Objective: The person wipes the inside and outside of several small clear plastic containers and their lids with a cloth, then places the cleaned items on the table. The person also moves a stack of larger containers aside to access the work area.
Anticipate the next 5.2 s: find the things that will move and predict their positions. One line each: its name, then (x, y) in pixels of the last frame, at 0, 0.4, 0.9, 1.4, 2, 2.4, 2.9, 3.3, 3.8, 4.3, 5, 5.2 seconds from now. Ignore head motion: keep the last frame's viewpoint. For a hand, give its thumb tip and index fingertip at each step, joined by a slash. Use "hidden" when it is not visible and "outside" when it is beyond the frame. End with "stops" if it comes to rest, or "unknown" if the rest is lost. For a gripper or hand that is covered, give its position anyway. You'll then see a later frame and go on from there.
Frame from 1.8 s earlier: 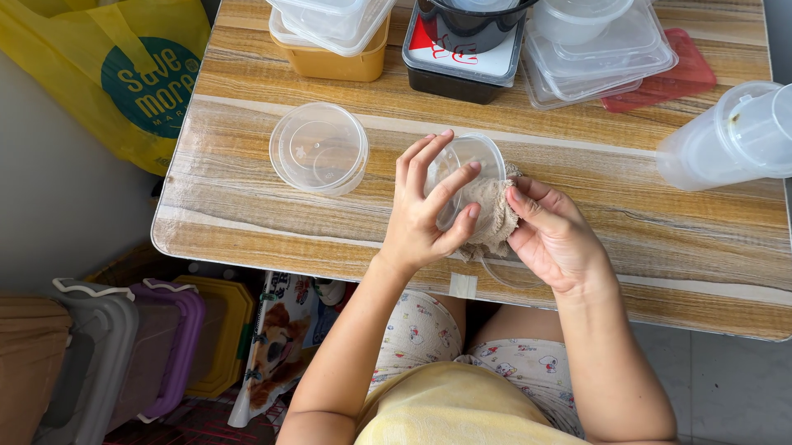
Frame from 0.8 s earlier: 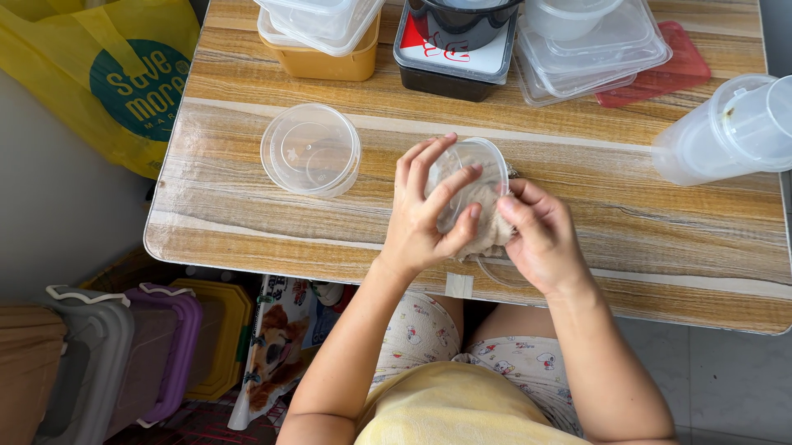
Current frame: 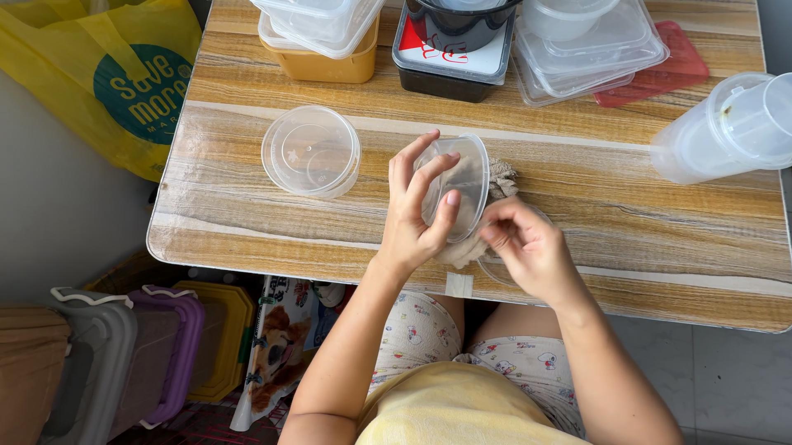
small clear round plastic container: (450, 188) (463, 194) (454, 186) (460, 194) (464, 194) (442, 178) (431, 178) (456, 194) (460, 194) (456, 192) stops
beige cloth: (480, 213) (495, 212) (481, 217) (482, 215) (482, 216) (478, 216) (473, 215) (485, 206) (472, 211) (464, 210) stops
left hand: (459, 195)/(453, 159) (472, 225)/(474, 185) (468, 214)/(472, 178) (470, 223)/(476, 187) (475, 208)/(477, 170) (454, 192)/(448, 154) (443, 195)/(438, 155) (468, 217)/(470, 180) (470, 217)/(474, 184) (468, 203)/(462, 166) (463, 192)/(455, 156) (466, 188)/(456, 152)
right hand: (484, 233)/(483, 225) (529, 182)/(514, 181) (497, 200)/(488, 198) (507, 193)/(493, 194) (507, 208)/(498, 201) (506, 204)/(505, 198) (478, 216)/(481, 209) (520, 175)/(514, 167) (509, 176)/(495, 172) (510, 191)/(498, 187) (492, 200)/(489, 191) (503, 192)/(496, 186)

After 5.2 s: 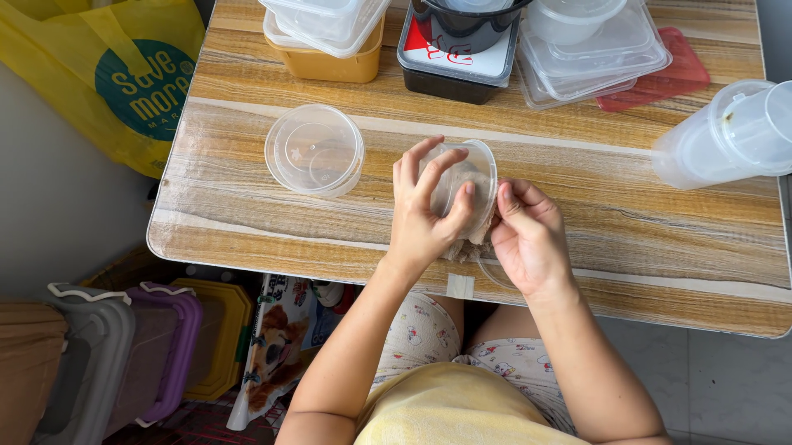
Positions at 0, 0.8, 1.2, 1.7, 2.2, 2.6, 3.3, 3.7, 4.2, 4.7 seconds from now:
small clear round plastic container: (459, 189) (457, 177) (453, 180) (440, 173) (447, 175) (443, 178) (442, 176) (429, 190) (409, 181) (444, 197)
beige cloth: (469, 214) (457, 222) (458, 223) (460, 217) (458, 225) (455, 219) (468, 209) (481, 176) (492, 182) (491, 181)
left hand: (471, 189)/(462, 153) (472, 182)/(445, 125) (464, 166)/(444, 127) (437, 151)/(423, 126) (464, 183)/(429, 125) (451, 169)/(424, 130) (433, 152)/(430, 126) (401, 155)/(432, 140) (369, 147)/(415, 131) (424, 164)/(452, 141)
right hand: (508, 195)/(501, 188) (482, 222)/(486, 206) (487, 220)/(487, 204) (458, 234)/(463, 219) (488, 210)/(489, 196) (479, 219)/(481, 205) (459, 237)/(458, 226) (477, 207)/(460, 208) (533, 165)/(538, 157) (445, 201)/(430, 181)

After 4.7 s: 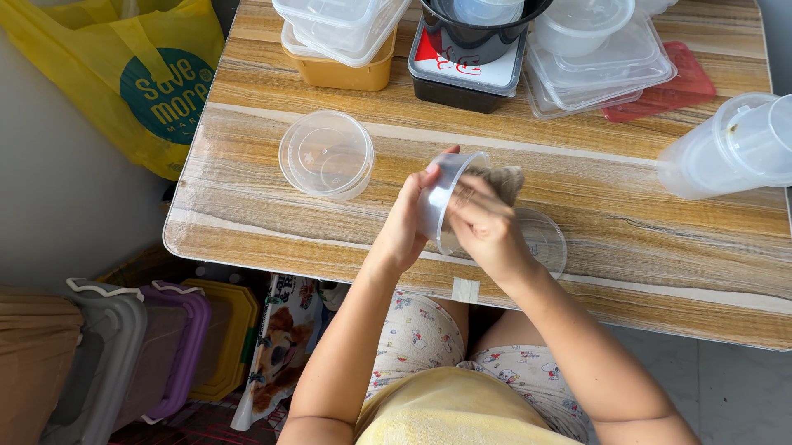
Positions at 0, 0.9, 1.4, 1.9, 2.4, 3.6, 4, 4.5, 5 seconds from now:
small clear round plastic container: (448, 201) (443, 192) (450, 175) (456, 176) (448, 188) (457, 201) (451, 192) (454, 193) (452, 184)
beige cloth: (495, 187) (489, 187) (461, 232) (489, 217) (482, 209) (489, 211) (469, 216) (474, 214) (470, 195)
left hand: (429, 170)/(457, 148) (420, 171)/(449, 137) (445, 166)/(429, 125) (419, 185)/(421, 164) (461, 225)/(445, 202) (459, 241)/(457, 212) (457, 231)/(458, 188) (456, 214)/(458, 203) (442, 191)/(457, 195)
right hand: (449, 206)/(435, 186) (451, 229)/(442, 217) (468, 225)/(467, 201) (513, 186)/(517, 171) (495, 192)/(498, 178) (484, 175)/(480, 158) (461, 206)/(459, 186) (471, 192)/(463, 177) (466, 198)/(453, 184)

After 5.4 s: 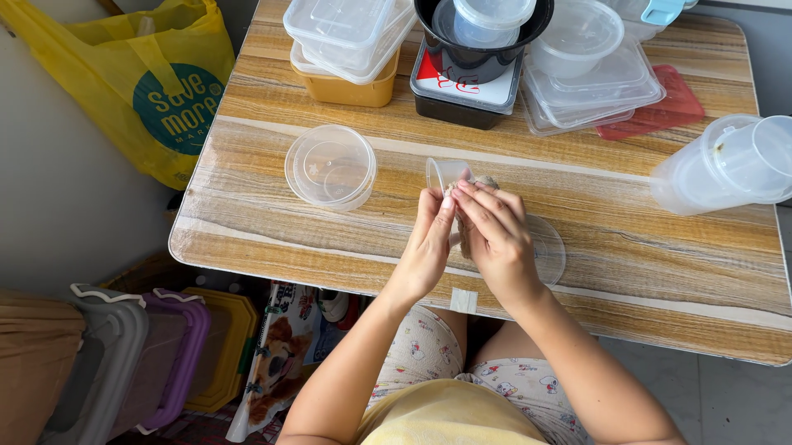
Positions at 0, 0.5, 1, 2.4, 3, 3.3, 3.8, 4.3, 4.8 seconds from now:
small clear round plastic container: (448, 193) (438, 192) (453, 182) (462, 216) (461, 218) (464, 197) (460, 204) (455, 195) (445, 202)
beige cloth: (469, 210) (479, 208) (491, 214) (501, 211) (494, 232) (503, 206) (498, 220) (493, 211) (512, 210)
left hand: (441, 199)/(456, 198) (394, 180)/(418, 169) (408, 194)/(425, 192) (462, 253)/(463, 213) (463, 253)/(466, 210) (465, 239)/(460, 196) (477, 240)/(458, 183) (462, 222)/(446, 170) (424, 206)/(424, 168)
right hand: (462, 216)/(453, 198) (468, 230)/(464, 223) (463, 221)/(464, 209) (482, 218)/(468, 204) (486, 209)/(478, 195) (464, 241)/(445, 228) (497, 187)/(497, 175) (462, 217)/(460, 205) (529, 176)/(526, 167)

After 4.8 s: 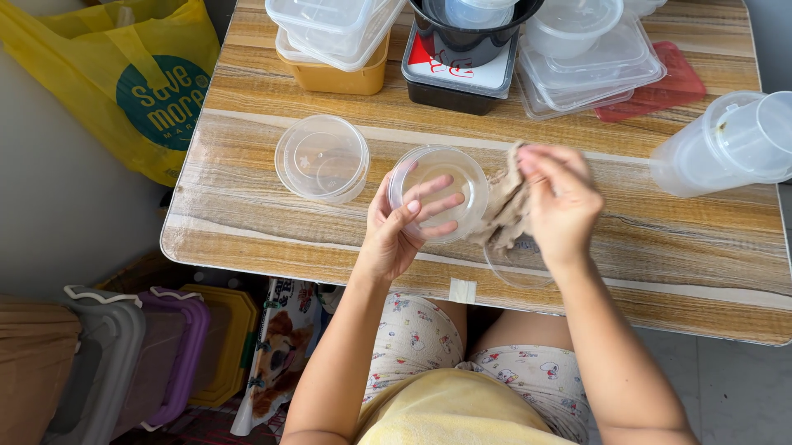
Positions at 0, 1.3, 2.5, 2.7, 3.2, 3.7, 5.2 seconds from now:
small clear round plastic container: (438, 194) (466, 182) (429, 174) (451, 188) (445, 193) (447, 198) (450, 201)
beige cloth: (507, 200) (523, 170) (513, 198) (591, 157) (571, 169) stops
clear round lid with blue writing: (525, 248) (525, 248) (525, 248) (525, 248) (525, 248) (525, 248) (530, 266)
left hand: (416, 199)/(416, 159) (503, 224)/(409, 152) (454, 215)/(400, 138) (464, 220)/(408, 148) (398, 185)/(442, 177) (398, 186)/(448, 184) (414, 189)/(444, 187)
right hand: (525, 164)/(521, 155) (498, 220)/(492, 213) (548, 170)/(523, 161) (622, 135)/(601, 112) (561, 226)/(569, 216) (511, 293)/(528, 224) (503, 318)/(529, 293)

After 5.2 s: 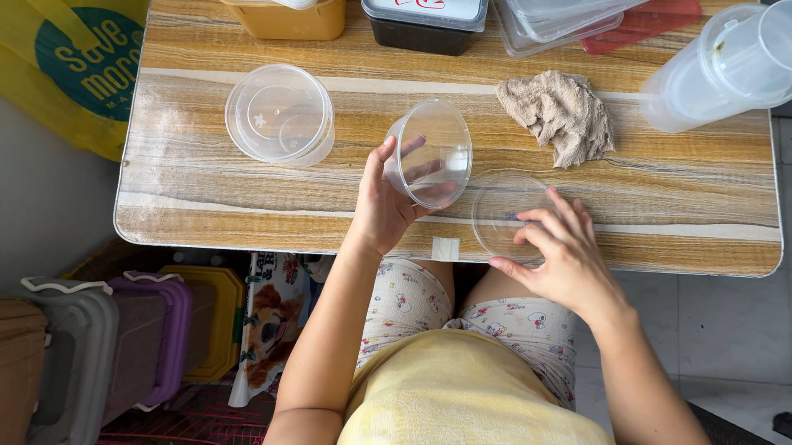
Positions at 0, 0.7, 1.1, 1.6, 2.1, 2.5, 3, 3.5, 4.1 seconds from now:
small clear round plastic container: (428, 155) (469, 174) (455, 170) (477, 191) (463, 174) (432, 175) (433, 167) stops
clear round lid with blue writing: (515, 216) (518, 217) (555, 190) (484, 189) (461, 172) (428, 174) (430, 163) (425, 163) (421, 176)
left hand: (386, 143)/(421, 140) (430, 161)/(457, 152) (408, 159)/(452, 154) (433, 169)/(482, 169) (428, 168)/(426, 151) (403, 165)/(385, 130) (437, 172)/(416, 126) (435, 171)/(413, 126) (407, 184)/(380, 146)
right hand: (489, 273)/(515, 246) (542, 214)/(563, 203) (595, 180)/(594, 168) (525, 168)/(526, 159) (511, 154)/(514, 142) (465, 154)/(468, 126) (454, 176)/(456, 131) (453, 177)/(454, 135) (461, 186)/(484, 157)

